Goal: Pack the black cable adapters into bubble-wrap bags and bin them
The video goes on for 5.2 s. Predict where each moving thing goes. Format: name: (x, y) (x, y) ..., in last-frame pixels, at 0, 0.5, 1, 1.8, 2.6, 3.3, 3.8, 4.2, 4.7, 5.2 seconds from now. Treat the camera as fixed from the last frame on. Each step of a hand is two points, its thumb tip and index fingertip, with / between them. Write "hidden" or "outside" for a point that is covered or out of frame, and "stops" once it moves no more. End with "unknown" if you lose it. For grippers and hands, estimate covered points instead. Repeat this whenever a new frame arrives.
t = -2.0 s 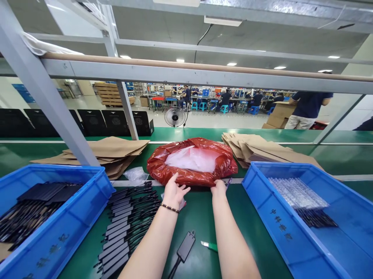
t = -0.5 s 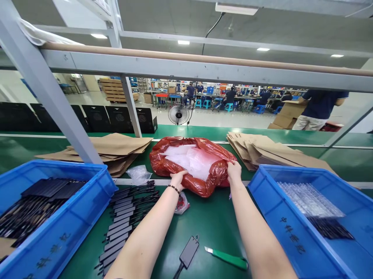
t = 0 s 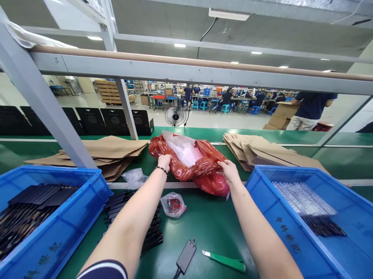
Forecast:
red plastic sack of bubble bags: (191, 163) (193, 174) (206, 142) (203, 156) (199, 162) (199, 157) stops
green utility knife: (226, 261) (226, 261) (226, 261) (226, 261) (226, 261) (226, 261) (226, 261) (226, 261) (225, 275) (215, 236)
black cable adapter: (186, 257) (186, 257) (186, 257) (186, 257) (186, 257) (186, 257) (186, 257) (191, 248) (187, 238) (181, 238)
clear bubble-wrap bag: hidden hidden hidden hidden hidden hidden (200, 225) (194, 204) (196, 216) (196, 216)
left hand: (170, 151)/(170, 152) (175, 129)/(174, 130) (191, 123)/(197, 124) (170, 147)/(170, 144) (172, 155)/(168, 162) (174, 170)/(172, 157) (194, 272)/(197, 228) (191, 266)/(189, 242) (184, 230)/(191, 235) (185, 241)/(184, 233)
right hand: (218, 160)/(221, 163) (207, 174)/(212, 182) (180, 181)/(175, 177) (212, 166)/(215, 152) (211, 161)/(212, 165) (224, 184)/(236, 174) (201, 242)/(204, 211) (197, 205)/(199, 190) (240, 274)/(220, 267) (216, 230)/(210, 220)

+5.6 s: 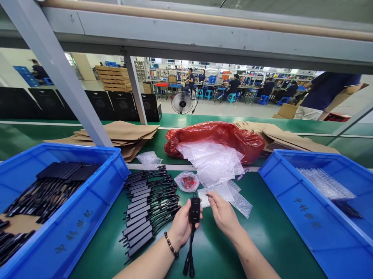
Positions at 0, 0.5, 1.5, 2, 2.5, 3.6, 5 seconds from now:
green utility knife: hidden hidden hidden (212, 207) (206, 198) (216, 195) (229, 196)
black cable adapter: (195, 211) (197, 211) (197, 212) (198, 212) (187, 207) (189, 201) (198, 202)
clear bubble-wrap bag: (214, 194) (214, 194) (214, 194) (214, 194) (214, 194) (210, 196) (207, 182)
left hand: (192, 198)/(200, 202) (194, 200)/(200, 204) (194, 200)/(199, 203) (197, 202)/(201, 205) (181, 196)/(188, 201) (196, 207)/(192, 198) (201, 210)/(195, 193)
right hand: (211, 198)/(206, 197) (205, 202)/(205, 211) (203, 200)/(207, 214) (203, 203)/(203, 207) (198, 198)/(199, 201) (211, 196)/(211, 199) (215, 191)/(219, 200)

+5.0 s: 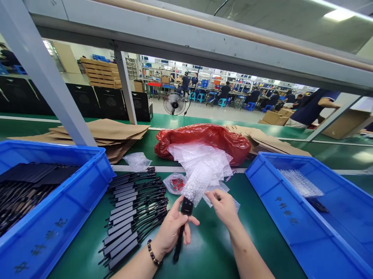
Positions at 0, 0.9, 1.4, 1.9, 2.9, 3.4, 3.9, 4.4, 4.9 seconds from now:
green utility knife: (217, 198) (215, 199) (210, 204) hidden hidden (287, 223) (297, 214) (269, 217) (238, 219)
black cable adapter: (188, 205) (197, 193) (198, 195) (193, 215) (185, 214) (246, 211) (265, 202) (262, 204) (262, 204)
black cable adapter: hidden hidden hidden hidden (127, 248) (127, 248) (127, 248) (127, 248) (123, 257)
clear bubble-wrap bag: (197, 184) (204, 188) (202, 194) (196, 215) (189, 213) (243, 208) (263, 199) (264, 201) (264, 201)
left hand: (190, 213)/(184, 195) (194, 215)/(192, 204) (197, 218)/(197, 212) (199, 224)/(198, 220) (195, 222)/(195, 215) (208, 242)/(205, 240) (207, 254)/(205, 253) outside outside
right hand: (205, 193)/(208, 203) (203, 198)/(207, 205) (203, 206)/(207, 212) (198, 197)/(201, 207) (187, 212)/(192, 216) (249, 202)/(246, 204) (265, 195)/(265, 195) (197, 210)/(193, 213) (159, 235)/(159, 237)

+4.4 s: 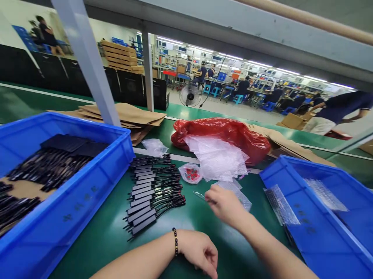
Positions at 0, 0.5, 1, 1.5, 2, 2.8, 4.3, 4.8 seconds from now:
green utility knife: (283, 219) (252, 215) (219, 211) (215, 217) hidden hidden (250, 209) (231, 205)
black cable adapter: (144, 225) (147, 225) (199, 192) (199, 193) (206, 202) (206, 203) (211, 197) (218, 207)
clear bubble-wrap bag: (241, 198) (241, 198) (241, 198) (241, 198) (241, 198) (241, 198) (241, 183) (227, 182)
left hand: outside/(211, 273) outside/(209, 276) (202, 193)/(203, 191) (197, 188)/(203, 192) (202, 194)/(207, 205) (203, 196)/(207, 203) (211, 209)/(208, 207) (216, 221)/(218, 214)
right hand: (213, 199)/(208, 201) (176, 215)/(175, 216) (210, 211)/(211, 214) (205, 219)/(211, 223) (215, 196)/(213, 203) (212, 194)/(215, 207) (245, 186)/(242, 188) (230, 183)/(230, 191)

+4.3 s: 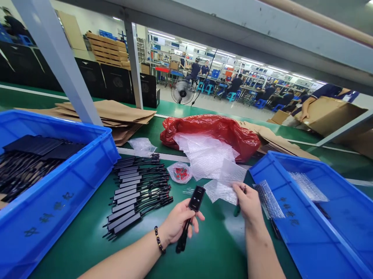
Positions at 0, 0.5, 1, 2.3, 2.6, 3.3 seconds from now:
green utility knife: (238, 208) (219, 205) (220, 208) (217, 203) (213, 205) (204, 205)
black cable adapter: (196, 199) (205, 210) (199, 204) (203, 202) (197, 210) (192, 203)
clear bubble-wrap bag: (230, 181) (216, 181) (211, 185) (207, 196) (199, 211) (194, 203)
left hand: (199, 211)/(196, 209) (203, 223)/(205, 215) (201, 213)/(193, 190) (201, 216)/(203, 203) (202, 215)/(203, 208) (199, 208)/(199, 204)
right hand: (234, 185)/(231, 187) (218, 182)/(219, 191) (213, 186)/(218, 200) (207, 203)/(214, 213) (202, 205)/(208, 212) (193, 202)/(193, 209)

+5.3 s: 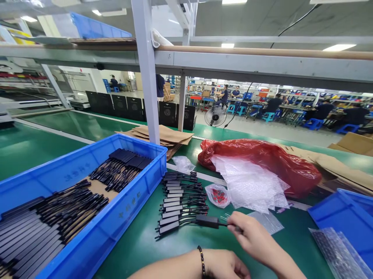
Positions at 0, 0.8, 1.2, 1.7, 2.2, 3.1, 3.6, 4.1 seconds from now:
black cable adapter: (207, 222) (233, 218) (234, 216) (233, 216) (239, 229) (241, 230) (240, 231) (234, 225)
left hand: outside (234, 221)/(229, 224) (234, 220)/(231, 222) (232, 218)/(233, 218) (230, 218)/(239, 234) (235, 221)/(238, 232) (235, 222)/(238, 233) (230, 217)/(231, 227)
right hand: (231, 225)/(230, 232) (235, 244)/(245, 256) (237, 244)/(243, 255) (235, 245)/(245, 255) (250, 226)/(249, 235) (246, 224)/(247, 237) (244, 225)/(249, 244) (235, 224)/(237, 228)

